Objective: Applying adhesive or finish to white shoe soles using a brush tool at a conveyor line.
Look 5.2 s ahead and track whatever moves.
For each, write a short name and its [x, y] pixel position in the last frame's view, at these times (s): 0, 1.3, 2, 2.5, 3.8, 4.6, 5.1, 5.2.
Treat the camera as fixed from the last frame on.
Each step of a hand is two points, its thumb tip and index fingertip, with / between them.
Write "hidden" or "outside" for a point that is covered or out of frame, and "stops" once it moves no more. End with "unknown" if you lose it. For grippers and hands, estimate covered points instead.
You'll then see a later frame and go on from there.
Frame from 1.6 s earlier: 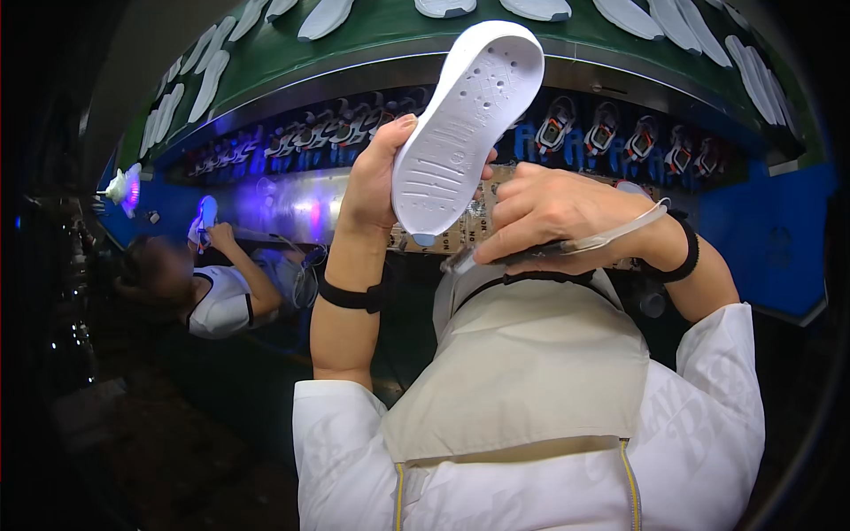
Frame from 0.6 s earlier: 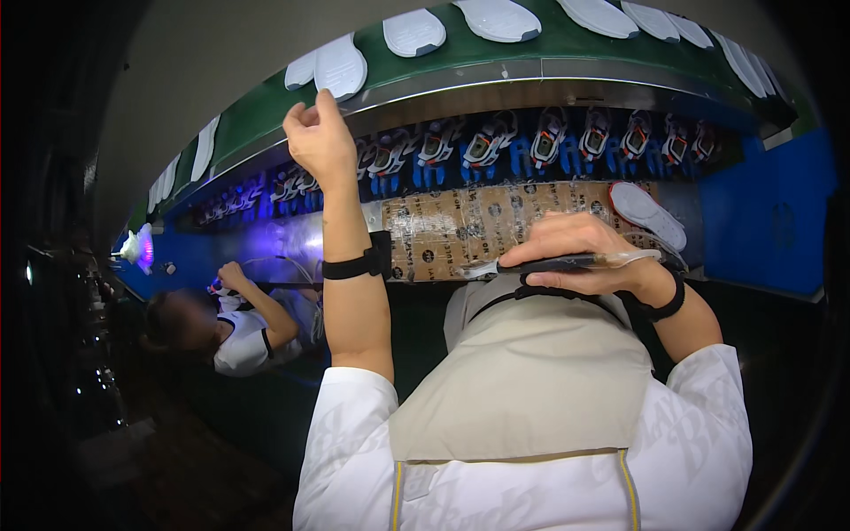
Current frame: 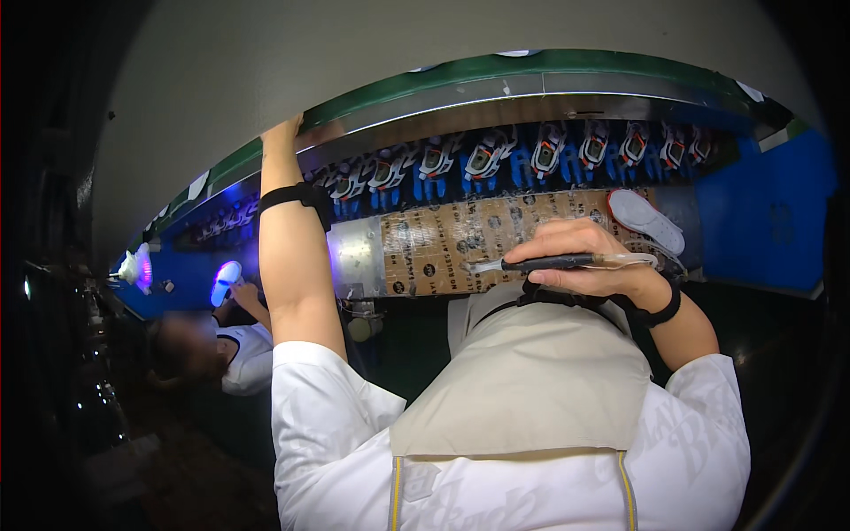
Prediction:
black glue brush with tube: [551, 263] [456, 246] [455, 253] [466, 260] [472, 235] [474, 215] [450, 260] [435, 228]
white shoe sole: hidden [424, 276] [376, 260] [334, 260] [390, 232] [441, 264] [394, 235] [400, 241]
left hand: [301, 86]/[287, 103] [367, 235]/[407, 197] [321, 230]/[386, 187] [274, 212]/[347, 158] [389, 153]/[425, 173] [431, 260]/[459, 246] [387, 228]/[418, 201] [379, 234]/[406, 203]
right hand: [533, 280]/[514, 257] [442, 265]/[419, 252] [446, 271]/[424, 257] [454, 291]/[429, 275] [475, 248]/[441, 241] [467, 220]/[466, 218] [443, 283]/[424, 266] [425, 234]/[407, 214]

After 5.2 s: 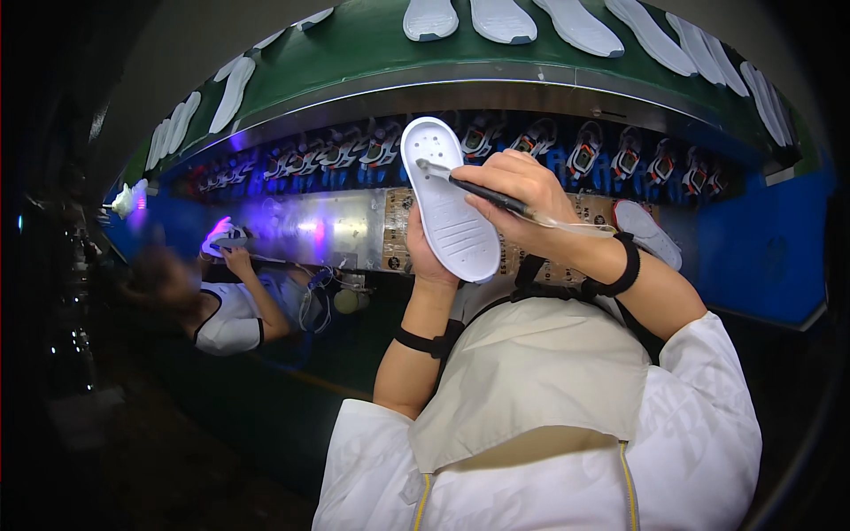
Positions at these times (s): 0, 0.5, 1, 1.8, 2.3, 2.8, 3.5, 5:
black glue brush with tube: [485, 194] [479, 277] [500, 286] [494, 263] [527, 218] [541, 209] [490, 178] [431, 242]
white shoe sole: [449, 199] [400, 183] [410, 155] [426, 156] hidden hidden hidden hidden
white shoe sole: hidden hidden hidden hidden hidden hidden [415, 241] [359, 189]
left hand: [408, 200]/[443, 172] [363, 188]/[415, 148] [362, 153]/[428, 123] [387, 132]/[443, 132] [286, 48]/[275, 45] [247, 108]/[240, 109] [367, 204]/[414, 188] [302, 182]/[363, 139]
right hand: [473, 200]/[459, 174] [475, 300]/[447, 288] [496, 309]/[460, 300] [489, 288]/[457, 275] [508, 234]/[493, 207] [519, 223]/[508, 196] [488, 183]/[475, 172] [423, 256]/[394, 240]

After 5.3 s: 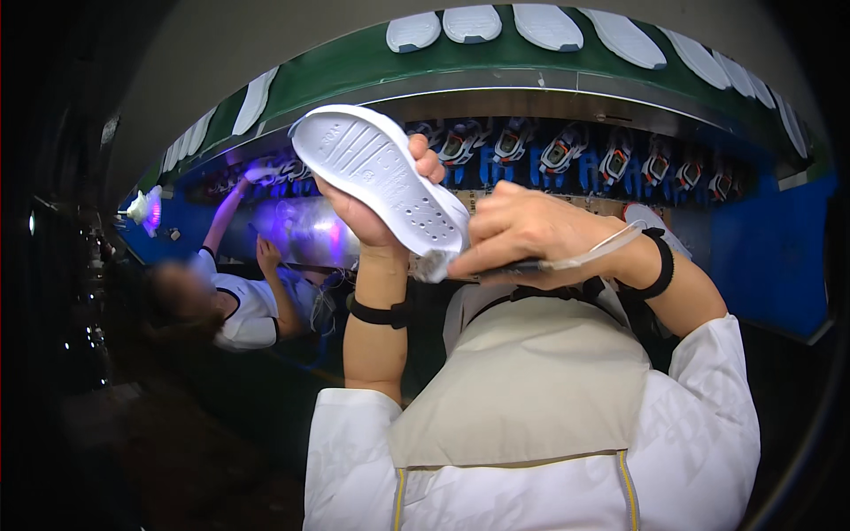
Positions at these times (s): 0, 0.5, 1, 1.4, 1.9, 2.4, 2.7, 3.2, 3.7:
black glue brush with tube: [502, 269] [502, 228] [509, 222] [511, 240] [511, 213] [481, 191] [486, 219] [472, 165] [451, 258]
white shoe sole: [381, 179] [458, 147] [464, 173] [426, 186] [457, 243] [463, 189] [447, 189] [439, 197] [384, 176]
left hand: [306, 168]/[387, 124] [411, 76]/[474, 91] [474, 105]/[486, 146] [407, 132]/[444, 151] [424, 239]/[461, 235] [436, 212]/[463, 185] [413, 204]/[455, 176] [411, 210]/[456, 183] [361, 190]/[401, 152]
right hand: [491, 290]/[459, 275] [501, 243]/[465, 226] [509, 230]/[477, 212] [508, 269]/[474, 258] [512, 220]/[498, 210] [473, 197]/[466, 181] [478, 233]/[466, 220] [464, 188]/[453, 162] [446, 271]/[423, 253]

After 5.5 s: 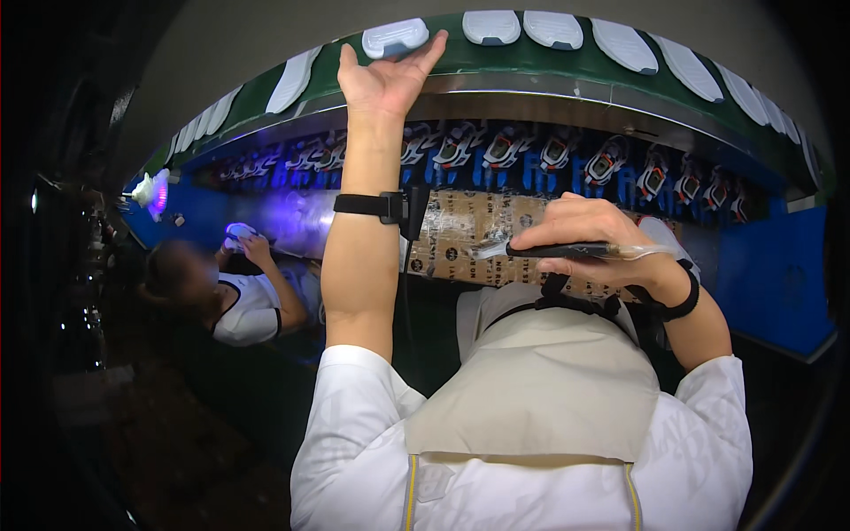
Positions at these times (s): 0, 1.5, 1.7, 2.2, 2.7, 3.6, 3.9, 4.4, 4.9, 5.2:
black glue brush with tube: [551, 250] [581, 266] [566, 267] [527, 233] [508, 225] [494, 190] [435, 172] [421, 218] [420, 238] [428, 257]
white shoe sole: [394, 37] hidden [412, 44] hidden hidden [411, 39] stops
white shoe sole: [292, 80] hidden hidden hidden hidden [398, 234] [386, 220] [393, 216] [355, 208] [326, 197]
left hand: [348, 45]/[407, 28] [445, 41]/[427, 25] [419, 44]/[399, 29] [242, 106]/[212, 111] [221, 112]/[215, 124] [364, 202]/[415, 185] [350, 190]/[407, 166] [351, 187]/[397, 160] [316, 183]/[373, 155] [294, 170]/[358, 150]
right hand: [540, 272]/[521, 245] [571, 280]/[562, 256] [559, 280]/[549, 257] [517, 246]/[513, 224] [497, 238]/[494, 218] [487, 196]/[478, 184] [429, 181]/[416, 169] [420, 229]/[400, 208] [414, 257]/[392, 240] [420, 278]/[394, 259]

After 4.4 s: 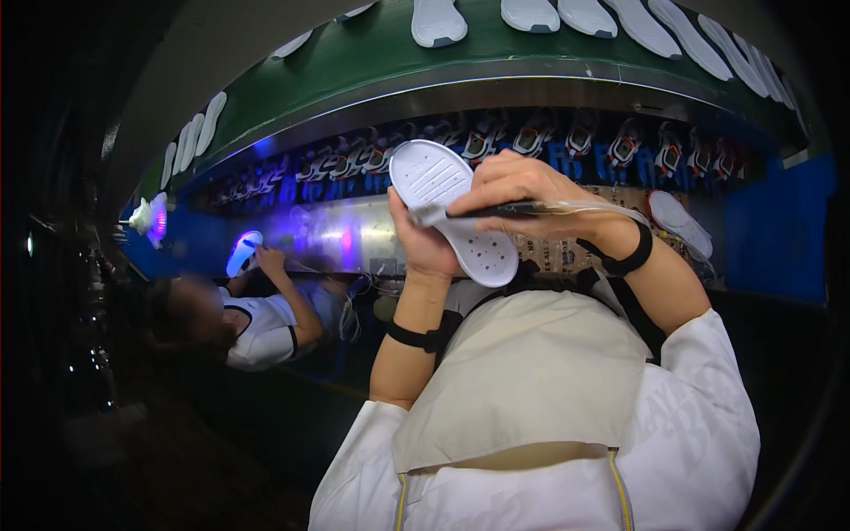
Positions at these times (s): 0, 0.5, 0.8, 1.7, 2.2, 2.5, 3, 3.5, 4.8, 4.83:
black glue brush with tube: [485, 211] [489, 232] [502, 253] [529, 231] [540, 227] [513, 214] [530, 196] [502, 170] [465, 199] [464, 216]
white shoe sole: [452, 212] [417, 203] [392, 189] [488, 163] [485, 179] [462, 190] [429, 242] [461, 196] [432, 185] [431, 184]
left hand: [385, 189]/[431, 156] [348, 186]/[413, 150] [323, 172]/[398, 143] [483, 88]/[511, 129] [499, 111]/[494, 149] [463, 123]/[488, 152] [377, 233]/[423, 224] [435, 209]/[470, 185] [405, 197]/[440, 166] [404, 197]/[439, 166]
right hand: [483, 224]/[460, 203] [483, 254]/[458, 238] [494, 277]/[464, 259] [524, 246]/[494, 229] [529, 240]/[500, 228] [515, 236]/[485, 219] [527, 208]/[513, 198] [489, 182]/[486, 173] [454, 208]/[433, 187] [453, 217]/[430, 197]

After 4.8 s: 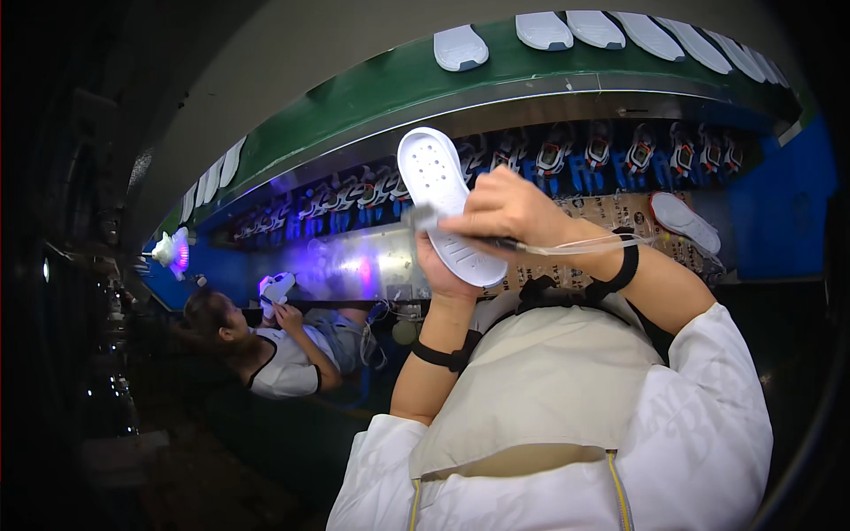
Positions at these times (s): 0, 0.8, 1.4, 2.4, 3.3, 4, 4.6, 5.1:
black glue brush with tube: [481, 235] [502, 276] [520, 279] [538, 219] [538, 163] [471, 167] [459, 201] [488, 231]
white shoe sole: [448, 207] [394, 202] [449, 200] hidden hidden [385, 83] stops
white shoe sole: hidden hidden hidden hidden [342, 190] [456, 227] [415, 212] [379, 189]
left hand: [423, 222]/[454, 188] [366, 213]/[411, 167] [422, 184]/[475, 179] [271, 147]/[262, 145] [279, 183]/[283, 182] [404, 204]/[458, 179] [354, 201]/[394, 160] [313, 179]/[386, 138]
right hand: [470, 237]/[447, 219] [496, 298]/[467, 283] [516, 305]/[483, 296] [533, 235]/[522, 215] [530, 169]/[526, 159] [463, 176]/[450, 163] [455, 230]/[433, 208] [475, 266]/[444, 246]

